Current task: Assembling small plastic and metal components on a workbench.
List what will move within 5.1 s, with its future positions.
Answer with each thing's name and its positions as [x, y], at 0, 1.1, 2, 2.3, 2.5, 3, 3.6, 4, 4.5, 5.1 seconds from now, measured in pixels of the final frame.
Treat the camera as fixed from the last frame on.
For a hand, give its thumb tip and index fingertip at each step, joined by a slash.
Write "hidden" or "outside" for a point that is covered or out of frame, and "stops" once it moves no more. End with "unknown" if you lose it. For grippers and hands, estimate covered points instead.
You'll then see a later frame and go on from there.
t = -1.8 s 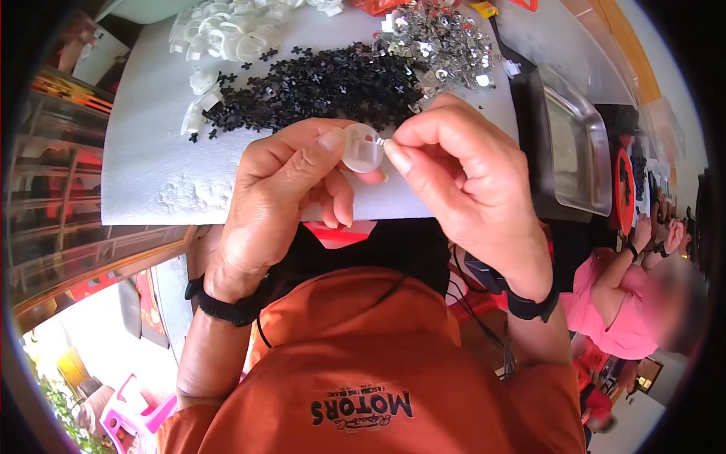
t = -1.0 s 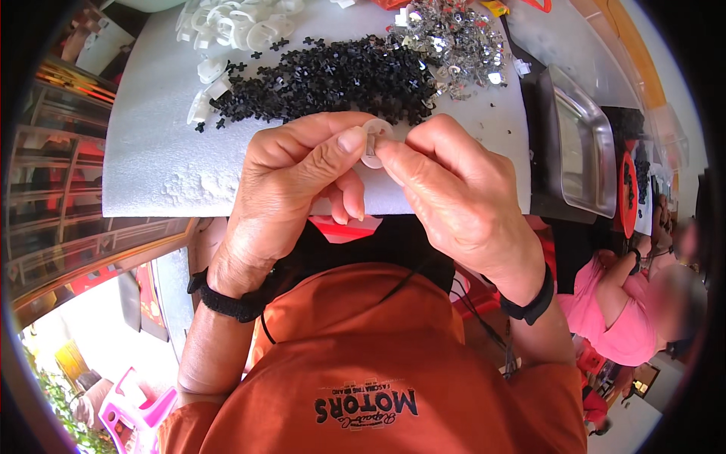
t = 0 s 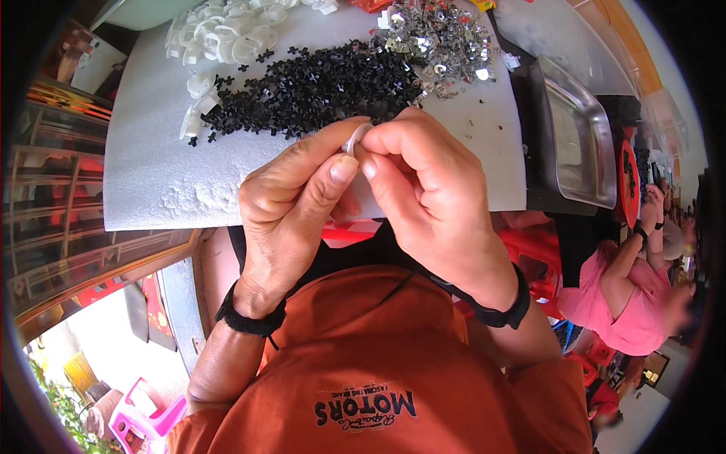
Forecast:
white round plastic housing: [357, 140] [345, 140] [213, 128] [216, 130] [228, 132] [256, 137] [328, 145] [371, 156] [362, 155] [366, 165]
black cross-shaped plastic piece: hidden hidden [382, 135] [382, 135] [382, 135] [376, 129] [367, 120] [362, 136] [358, 144] [353, 153]
left hand: [353, 160]/[356, 128] [335, 152]/[347, 130] [171, 147]/[212, 111] [173, 149]/[214, 112] [184, 146]/[227, 111] [213, 147]/[259, 119] [282, 113]/[335, 145] [336, 107]/[363, 158] [324, 95]/[349, 174] [339, 107]/[359, 179]
right hand: [373, 155]/[375, 150] [370, 153]/[363, 146] [412, 133]/[402, 124] [404, 136]/[394, 128] [406, 131]/[405, 123] [382, 133]/[384, 127] [382, 124]/[390, 120] [370, 129]/[375, 131] [360, 135]/[367, 130] [353, 141]/[356, 136]

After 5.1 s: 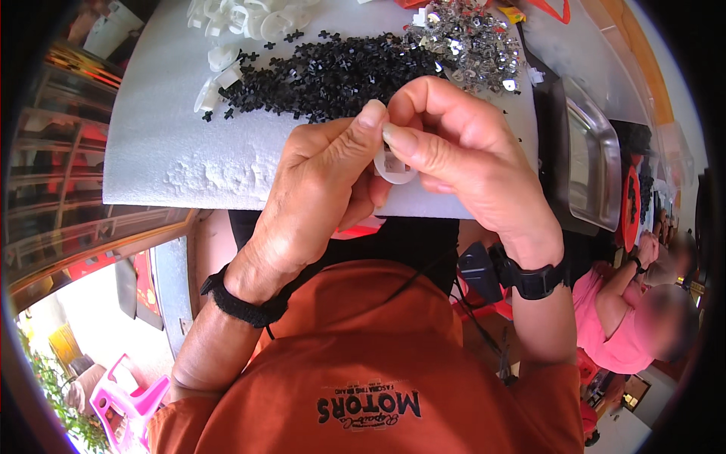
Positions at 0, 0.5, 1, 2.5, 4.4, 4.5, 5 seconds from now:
white round plastic housing: [395, 161] [413, 171] [409, 174] hidden hidden hidden hidden
black cross-shaped plastic piece: [388, 148] [406, 162] [406, 165] hidden hidden hidden hidden
left hand: [376, 98]/[384, 175] [397, 139]/[418, 146] [393, 171]/[423, 165] [398, 167]/[413, 161] [383, 151]/[404, 120] [388, 154]/[404, 118] [395, 156]/[401, 128]
right hand: [390, 135]/[389, 130] [431, 154]/[437, 175] [427, 165]/[437, 174] [626, 76]/[617, 69] [524, 128]/[526, 99] [519, 133]/[516, 109] [489, 115]/[491, 102]

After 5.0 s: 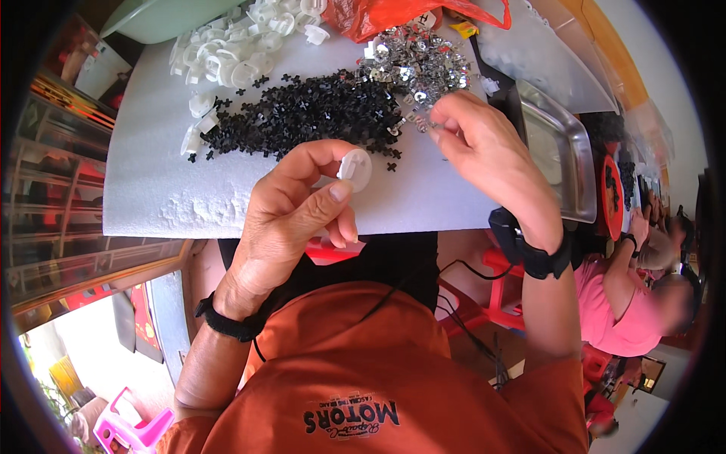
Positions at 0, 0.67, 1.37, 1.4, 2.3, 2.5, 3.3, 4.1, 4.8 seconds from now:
white round plastic housing: [355, 169] [355, 164] [345, 144] [343, 139] [350, 143] stops
tangled silver metal clips: [427, 123] [434, 133] [434, 137] [433, 137] [433, 157] [436, 161] [438, 143] [429, 125] [407, 116]
left hand: [347, 181]/[354, 155] [345, 173]/[350, 151] [344, 168]/[347, 138] [341, 164]/[339, 129] [410, 181]/[403, 154] [428, 167]/[424, 158] [431, 135]/[429, 138] [428, 118]/[426, 115] [407, 115]/[414, 103]
right hand: [442, 131]/[443, 118] [453, 138]/[448, 122] [444, 145]/[437, 127] [443, 145]/[437, 127] [446, 166]/[441, 148] [449, 169]/[440, 150] [453, 140]/[448, 140] [443, 134]/[438, 130] [450, 112]/[444, 104]

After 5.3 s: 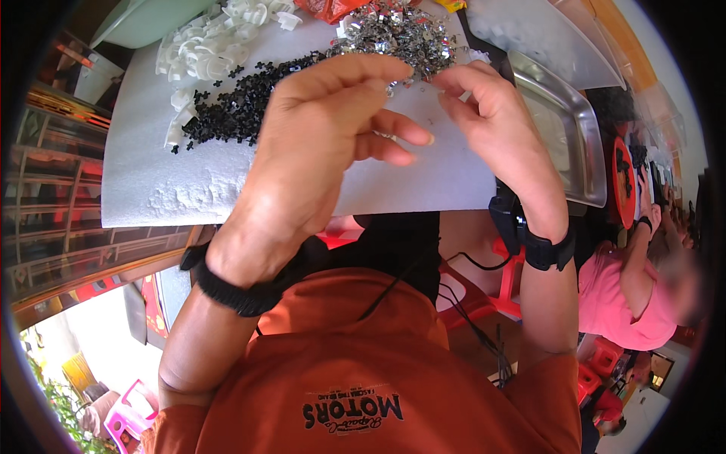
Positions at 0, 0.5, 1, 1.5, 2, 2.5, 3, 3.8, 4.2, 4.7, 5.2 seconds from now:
white round plastic housing: [324, 121] [324, 121] [312, 117] [320, 131] stops
small silver metal clip: hidden hidden hidden [378, 133] [396, 139] [389, 125] [331, 132] [343, 139] [333, 138] [336, 135] [327, 135]
left hand: [379, 79]/[409, 78] [226, 130]/[259, 121] [245, 143]/[275, 133] [305, 127]/[336, 109] [292, 124]/[327, 110] [294, 125]/[328, 115] [295, 126]/[329, 126] [305, 126]/[334, 127] [303, 126]/[332, 127] [304, 122]/[332, 120] [306, 132]/[333, 119]
right hand: [449, 96]/[441, 84] [407, 105]/[403, 94] [337, 111]/[347, 105] [395, 105]/[395, 102] [413, 136]/[413, 128] [396, 130]/[404, 129] [342, 138]/[348, 136] [366, 141]/[351, 128] [370, 151]/[346, 136] [375, 148]/[349, 131] [352, 157]/[347, 143]

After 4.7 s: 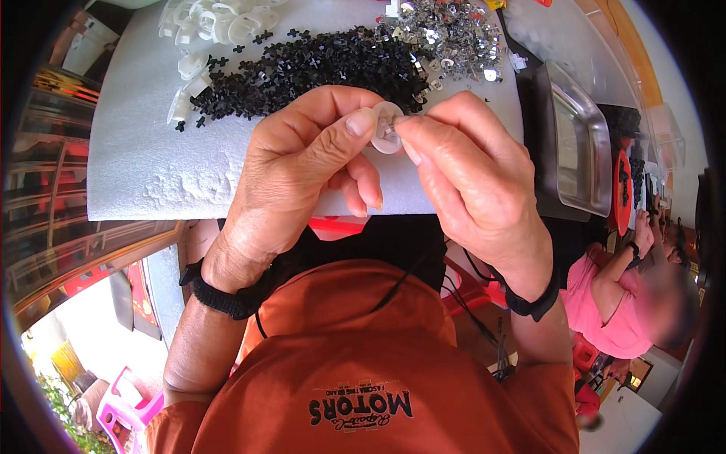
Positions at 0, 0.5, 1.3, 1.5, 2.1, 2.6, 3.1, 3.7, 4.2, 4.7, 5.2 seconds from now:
white round plastic housing: [387, 127] [385, 124] [373, 118] [373, 116] [344, 106] [351, 105] [353, 105] [354, 105] [353, 101] [366, 137] [358, 122]
small silver metal clip: [388, 126] [381, 125] hidden hidden [343, 107] [350, 106] [352, 106] [352, 105] [352, 102] hidden hidden
black cross-shaped plastic piece: hidden hidden hidden hidden hidden [426, 118] [449, 119] [440, 121] [413, 119] [367, 118] [353, 108]
left hand: [362, 109]/[384, 108] [364, 120]/[386, 107] [365, 132]/[379, 106] [369, 134]/[378, 109] [304, 94]/[347, 87] [310, 91]/[354, 87] [314, 93]/[356, 87] [311, 90]/[357, 87] [319, 83]/[364, 93] [330, 79]/[360, 147] [325, 68]/[355, 142]
right hand: [430, 147]/[410, 125] [408, 154]/[410, 139] [388, 138]/[386, 136] [382, 141]/[381, 139] [456, 115]/[441, 99] [463, 121]/[452, 106] [469, 124]/[463, 109] [458, 118]/[459, 109] [451, 136]/[460, 134] [380, 117]/[380, 119] [375, 102]/[377, 102]

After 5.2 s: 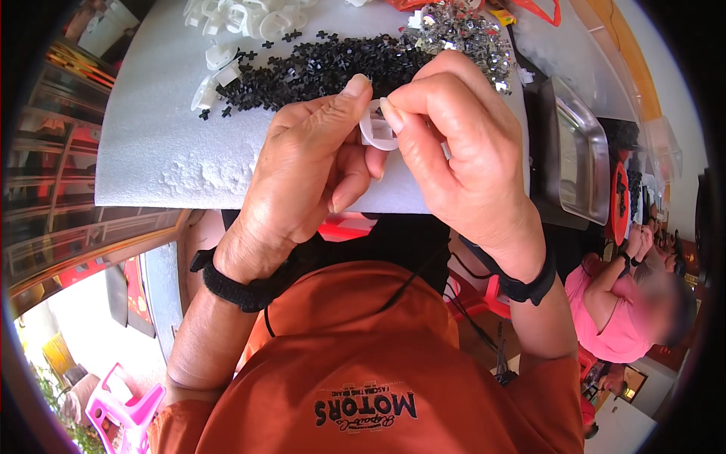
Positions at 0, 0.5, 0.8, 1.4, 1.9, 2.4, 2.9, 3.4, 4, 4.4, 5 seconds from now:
white round plastic housing: [382, 125] [389, 145] [388, 143] [395, 142] [398, 148] [442, 135] hidden hidden hidden hidden hidden
black cross-shaped plastic piece: [380, 111] [385, 131] [385, 131] [398, 116] [392, 143] [439, 128] hidden hidden hidden hidden hidden
white round plastic housing: outside outside outside outside outside outside outside outside [388, 76] [397, 115] [393, 117]
left hand: [355, 72]/[378, 144] [368, 83]/[374, 165] [369, 84]/[376, 164] [374, 92]/[384, 157] [382, 115]/[404, 125] [396, 133]/[396, 116] [386, 126]/[404, 127] [397, 126]/[415, 128] [342, 76]/[403, 105] [375, 115]/[409, 104] [369, 106]/[400, 101]
right hand: [400, 107]/[403, 107] [393, 125]/[393, 118] [392, 122]/[391, 124] [404, 128]/[400, 115] [417, 149]/[422, 162] [467, 135]/[469, 147] [583, 48]/[569, 42] [363, 0]/outside [418, 79]/[410, 65] [435, 150]/[427, 111] [490, 155]/[490, 133]

